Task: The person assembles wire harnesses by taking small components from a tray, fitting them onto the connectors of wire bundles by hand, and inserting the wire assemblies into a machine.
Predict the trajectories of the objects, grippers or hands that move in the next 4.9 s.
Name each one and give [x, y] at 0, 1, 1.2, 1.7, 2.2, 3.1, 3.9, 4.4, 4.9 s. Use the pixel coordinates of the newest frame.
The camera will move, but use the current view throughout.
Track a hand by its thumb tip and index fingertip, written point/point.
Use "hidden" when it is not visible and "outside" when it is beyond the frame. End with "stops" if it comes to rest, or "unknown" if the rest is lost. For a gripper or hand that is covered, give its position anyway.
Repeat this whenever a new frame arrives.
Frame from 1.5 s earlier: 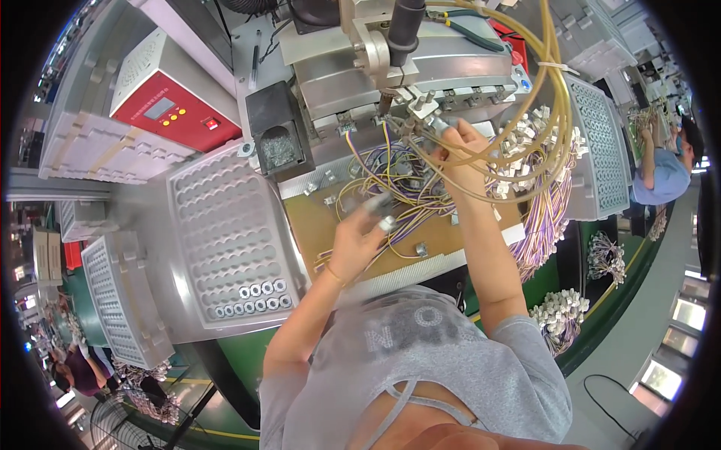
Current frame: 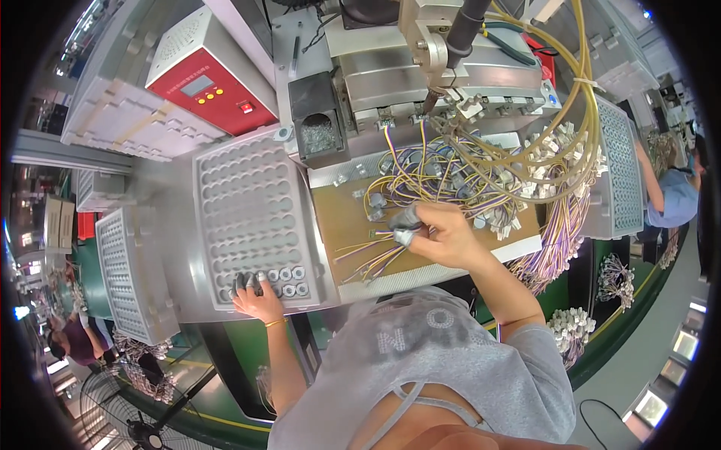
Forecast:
purple and yellow wire harness: [462, 214] [450, 208] [450, 210] [450, 207] [504, 172] hidden hidden hidden [488, 143]
purple and yellow wire harness: hidden hidden hidden hidden hidden [398, 233] [455, 222] [448, 216] [448, 214]
small round metal component: [250, 281] [384, 228] [388, 228] [403, 211] [509, 133] hidden hidden hidden [483, 108]
small round metal component: [274, 276] [274, 276] [274, 276] [274, 276] [274, 276] [274, 276] [274, 276] [265, 264] [385, 232]
left hand: [261, 280]/[249, 277] [383, 245]/[375, 210] [386, 246]/[379, 211] [388, 218]/[394, 203] [431, 228]/[429, 196] [333, 261]/[332, 249] [285, 268]/[276, 254] [278, 268]/[267, 253] [387, 248]/[379, 213]
right hand: [404, 234]/[403, 225] [406, 231]/[414, 227] [408, 235]/[418, 227] [413, 223]/[411, 222] [507, 136]/[510, 146] [441, 207]/[437, 196] [416, 246]/[418, 239] [404, 230]/[404, 223] [404, 232]/[406, 230]

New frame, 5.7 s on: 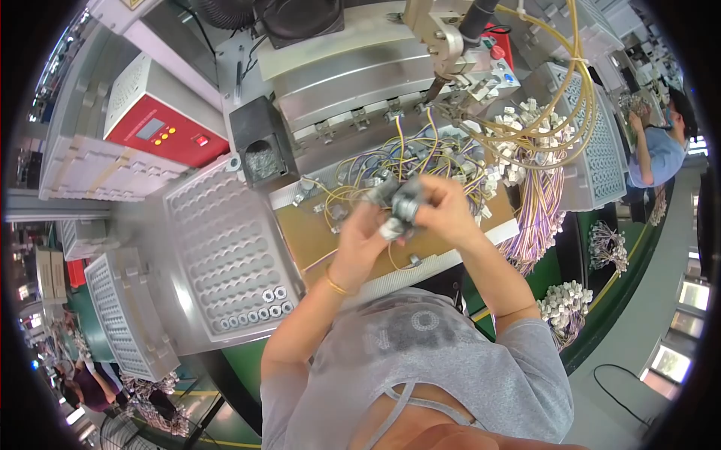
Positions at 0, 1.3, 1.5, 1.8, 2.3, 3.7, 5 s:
purple and yellow wire harness: hidden [362, 250] [377, 257] [400, 242] [397, 227] [489, 162] hidden
small round metal component: [268, 296] [268, 296] [273, 290] [285, 278] [310, 252] [504, 129] hidden
left hand: [402, 227]/[398, 193] [317, 292]/[314, 276] [279, 296]/[269, 282] [269, 297]/[255, 294] [311, 258]/[304, 235] [415, 225]/[409, 194] [293, 267]/[285, 252]
right hand: [412, 199]/[409, 193] [351, 277]/[342, 265] [372, 274]/[369, 266] [368, 271]/[371, 266] [360, 249]/[361, 245] [501, 120]/[500, 122] [340, 243]/[334, 233]

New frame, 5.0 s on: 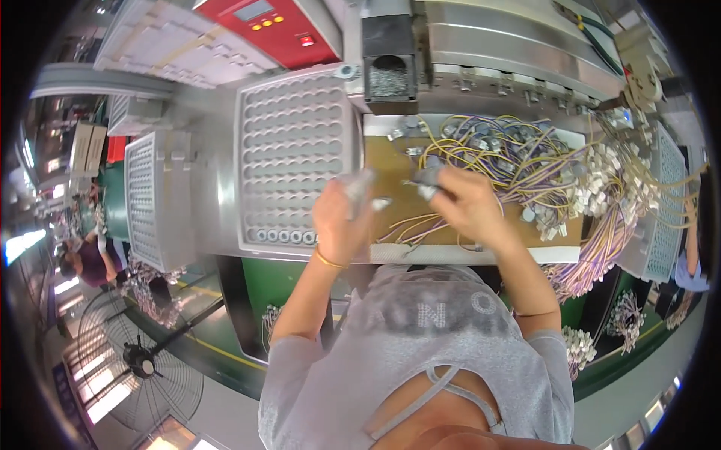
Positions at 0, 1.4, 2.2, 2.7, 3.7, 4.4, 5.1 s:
purple and yellow wire harness: [467, 189] [497, 189] [503, 150] [494, 135] [476, 125] stops
purple and yellow wire harness: hidden hidden [478, 201] [458, 187] [489, 187] [477, 183] [488, 185]
small round metal component: hidden [430, 200] [470, 99] [466, 86] stops
small round metal component: [253, 238] [253, 238] [253, 238] [253, 238] [245, 226] [320, 193] [415, 198]
left hand: [364, 201]/[364, 183] [427, 210]/[428, 178] [437, 225]/[447, 213] [384, 192]/[391, 179] [267, 219]/[257, 216] [320, 198]/[315, 177] [414, 215]/[413, 177]
right hand: [429, 197]/[426, 183] [450, 202]/[455, 197] [479, 108]/[480, 115] [481, 111]/[484, 111] [428, 179]/[426, 170] [424, 183]/[426, 181] [438, 203]/[453, 198]

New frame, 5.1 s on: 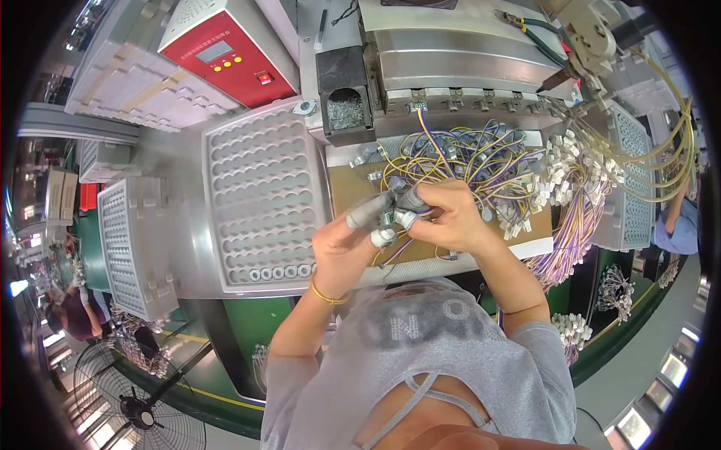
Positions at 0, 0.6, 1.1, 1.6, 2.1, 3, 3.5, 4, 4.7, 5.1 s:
purple and yellow wire harness: [453, 196] [452, 196] [478, 165] hidden hidden hidden hidden [462, 138] stops
purple and yellow wire harness: hidden hidden [436, 218] [400, 218] [454, 205] [461, 196] [458, 201] [501, 163] hidden hidden
purple and yellow wire harness: hidden hidden hidden hidden hidden hidden hidden [450, 216] [439, 216] [474, 211]
small round metal component: [386, 218] [399, 200] [466, 118] hidden hidden hidden hidden [457, 101] stops
small round metal component: [256, 274] [256, 274] [256, 274] [256, 274] [297, 257] [396, 213] [405, 207] [504, 121] hidden hidden
left hand: [387, 235]/[381, 200] [391, 205]/[394, 178] [393, 236]/[401, 224] [355, 233]/[353, 221] [249, 269]/[238, 263] [384, 229]/[379, 197] [388, 213]/[394, 197] [413, 234]/[419, 224] [363, 246]/[379, 231] [267, 272]/[251, 264]
right hand: [408, 221]/[421, 213] [407, 198]/[403, 190] [468, 121]/[463, 125] [406, 221]/[406, 213] [421, 211]/[416, 206] [410, 222]/[423, 217] [409, 219]/[417, 216] [503, 131]/[498, 133] [430, 222]/[429, 206] [446, 232]/[439, 225]

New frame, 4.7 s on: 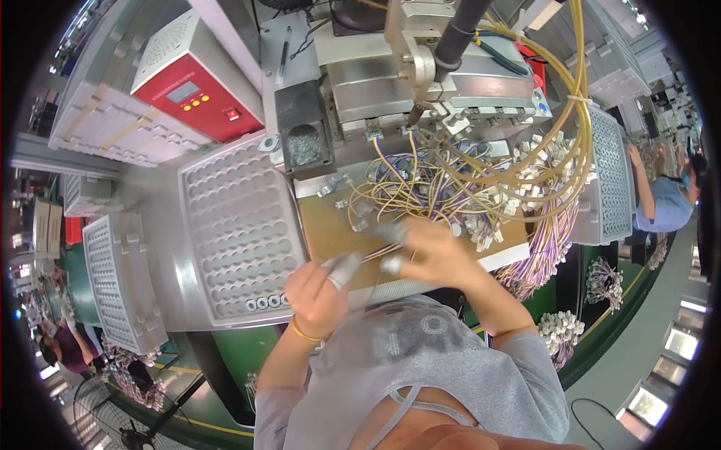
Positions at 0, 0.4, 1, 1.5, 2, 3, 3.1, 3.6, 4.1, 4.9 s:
purple and yellow wire harness: [406, 238] [438, 231] [424, 225] [434, 218] [431, 220] [472, 181] [475, 181] hidden hidden hidden
purple and yellow wire harness: hidden hidden hidden hidden hidden [411, 243] [404, 237] [428, 244] [428, 243] [434, 227]
small round metal component: [251, 305] [251, 305] [250, 286] [372, 238] [384, 236] [482, 135] [482, 134] hidden hidden hidden
small round metal component: [263, 303] [263, 303] [263, 303] [263, 303] [263, 303] [263, 303] [262, 303] [257, 302] [252, 302] [375, 256]
left hand: [336, 274]/[348, 258] [250, 303]/[234, 297] [265, 286]/[253, 277] [371, 252]/[363, 219] [375, 242]/[375, 223] [355, 277]/[362, 266] [340, 273]/[345, 260] [284, 283]/[277, 269] [261, 302]/[248, 293] [374, 266]/[366, 237]
right hand: [397, 245]/[394, 230] [414, 252]/[408, 246] [389, 244]/[384, 235] [393, 241]/[394, 239] [395, 244]/[401, 239] [479, 124]/[472, 125] [482, 137]/[476, 138] [394, 270]/[387, 261] [384, 268]/[380, 260] [396, 254]/[399, 249]

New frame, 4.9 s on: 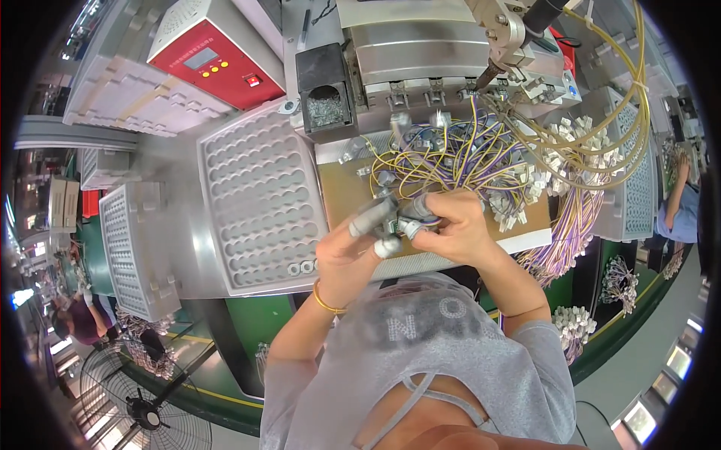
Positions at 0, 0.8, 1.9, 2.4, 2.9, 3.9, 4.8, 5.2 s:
purple and yellow wire harness: [456, 200] [529, 166] hidden hidden hidden [530, 127] [530, 127] hidden
purple and yellow wire harness: hidden [455, 206] [454, 231] [453, 211] [460, 199] [553, 174] hidden hidden
small round metal component: [393, 225] [551, 130] hidden hidden hidden hidden hidden hidden
small round metal component: [294, 269] [294, 269] [294, 269] [299, 233] [392, 219] [577, 144] hidden hidden
left hand: [391, 237]/[385, 205] [404, 232]/[410, 218] [292, 261]/[282, 247] [306, 242]/[298, 224] [394, 235]/[385, 198] [450, 216]/[447, 180] [336, 266]/[341, 250] [316, 258]/[319, 239]
right hand: [415, 225]/[419, 220] [546, 127]/[546, 133] [416, 251]/[408, 238] [407, 234]/[408, 226] [413, 222]/[416, 217] [571, 140]/[571, 137] [563, 138]/[558, 136] [368, 252]/[362, 236]

